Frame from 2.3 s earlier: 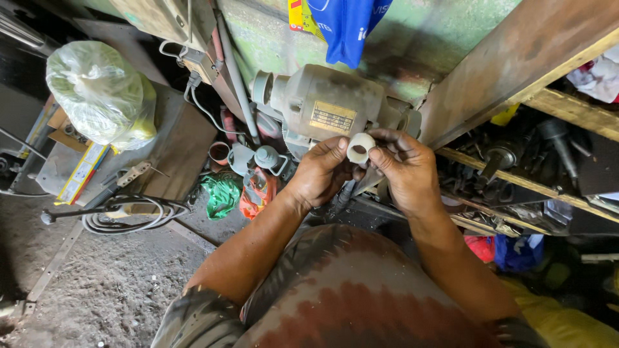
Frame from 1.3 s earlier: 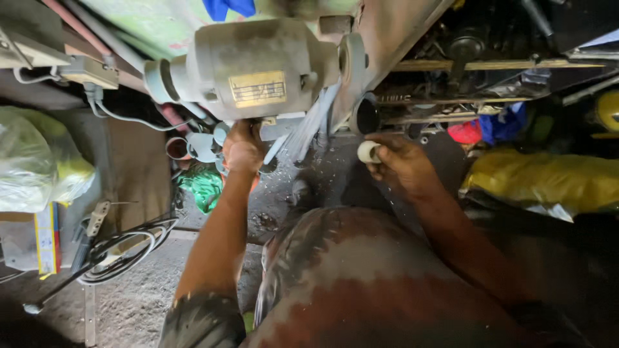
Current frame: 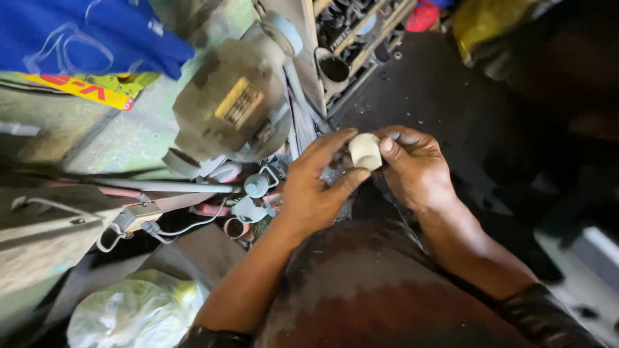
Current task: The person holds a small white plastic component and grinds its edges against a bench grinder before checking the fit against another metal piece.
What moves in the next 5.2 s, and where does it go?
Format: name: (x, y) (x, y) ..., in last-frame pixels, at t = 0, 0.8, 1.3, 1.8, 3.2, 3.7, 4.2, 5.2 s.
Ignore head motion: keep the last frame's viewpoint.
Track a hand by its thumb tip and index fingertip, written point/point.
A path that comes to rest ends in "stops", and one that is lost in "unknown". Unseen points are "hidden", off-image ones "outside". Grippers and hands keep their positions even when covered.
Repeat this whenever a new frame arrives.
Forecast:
white plastic bushing: (365, 152) outside outside outside outside outside outside outside
left hand: (369, 171)/(353, 129) outside outside outside outside outside outside outside
right hand: (379, 144)/(372, 144) outside outside outside outside outside outside outside

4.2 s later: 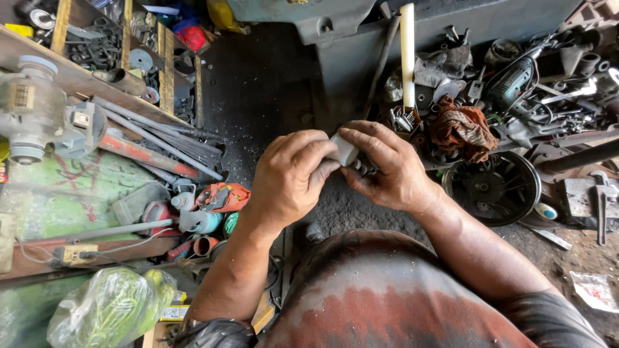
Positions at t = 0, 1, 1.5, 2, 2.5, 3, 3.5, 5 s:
white plastic bushing: (343, 149) (328, 157) (321, 138) (319, 96) (339, 87) (520, 124) outside outside
left hand: (338, 159)/(340, 148) (318, 164)/(319, 164) (315, 148)/(317, 142) (313, 104)/(312, 99) (330, 98)/(330, 97) (519, 137)/(498, 131) outside outside
right hand: (341, 166)/(343, 133) (327, 175)/(330, 144) (319, 156)/(322, 125) (316, 115)/(325, 86) (337, 106)/(349, 80) (515, 144)/(533, 107) outside outside

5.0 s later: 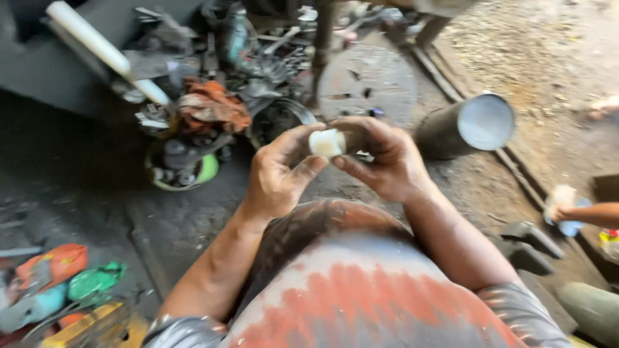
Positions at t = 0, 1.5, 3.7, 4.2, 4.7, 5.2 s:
white plastic bushing: (327, 143) outside hidden hidden (454, 72) (467, 86)
left hand: (327, 159)/(324, 127) outside unknown
right hand: (334, 159)/(334, 120) outside unknown

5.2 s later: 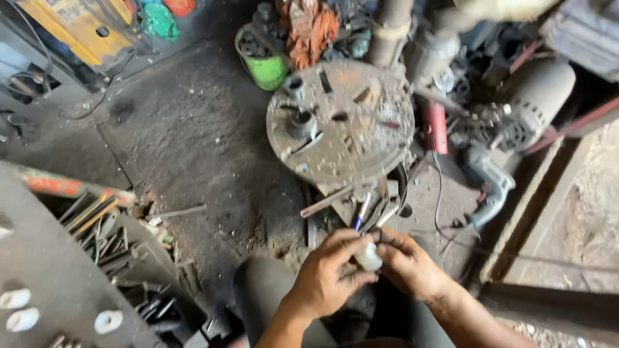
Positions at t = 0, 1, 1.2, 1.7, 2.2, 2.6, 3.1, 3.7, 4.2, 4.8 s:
white plastic bushing: (368, 256) (387, 282) (386, 258) (380, 237) (381, 231) (387, 236) (391, 245) (423, 245) (399, 247) (399, 233)
metal sleeve with flanges: (302, 124) (302, 124) (302, 124) (302, 124) (302, 124) (302, 124) (305, 123) (336, 196) (367, 249) (389, 256)
left hand: (373, 286)/(369, 243) (390, 302)/(381, 281) (392, 279)/(383, 255) (384, 251)/(369, 223) (374, 242)/(374, 233) (333, 188)/(327, 173) (313, 140)/(319, 110) (354, 209)/(353, 173) (384, 271)/(381, 230) (410, 274)/(401, 243)
right hand: (375, 255)/(365, 253) (391, 287)/(388, 281) (391, 262)/(387, 257) (388, 251)/(381, 247) (380, 248)/(379, 241) (392, 253)/(386, 248) (396, 262)/(395, 236) (426, 263)/(431, 231) (399, 270)/(403, 238) (388, 282)/(395, 214)

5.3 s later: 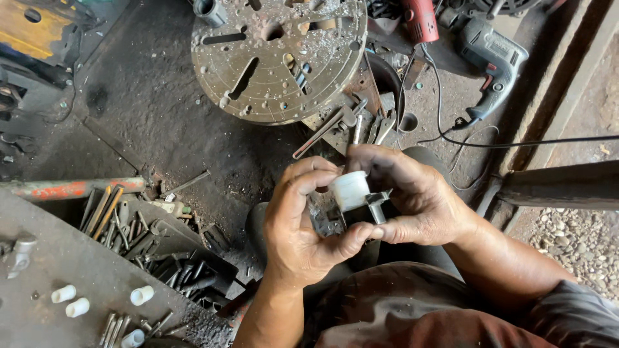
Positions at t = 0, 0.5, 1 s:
left hand: (368, 230)/(330, 176) (370, 235)/(337, 181) (378, 238)/(342, 190)
right hand: (375, 232)/(355, 161) (383, 235)/(361, 173) (389, 230)/(366, 172)

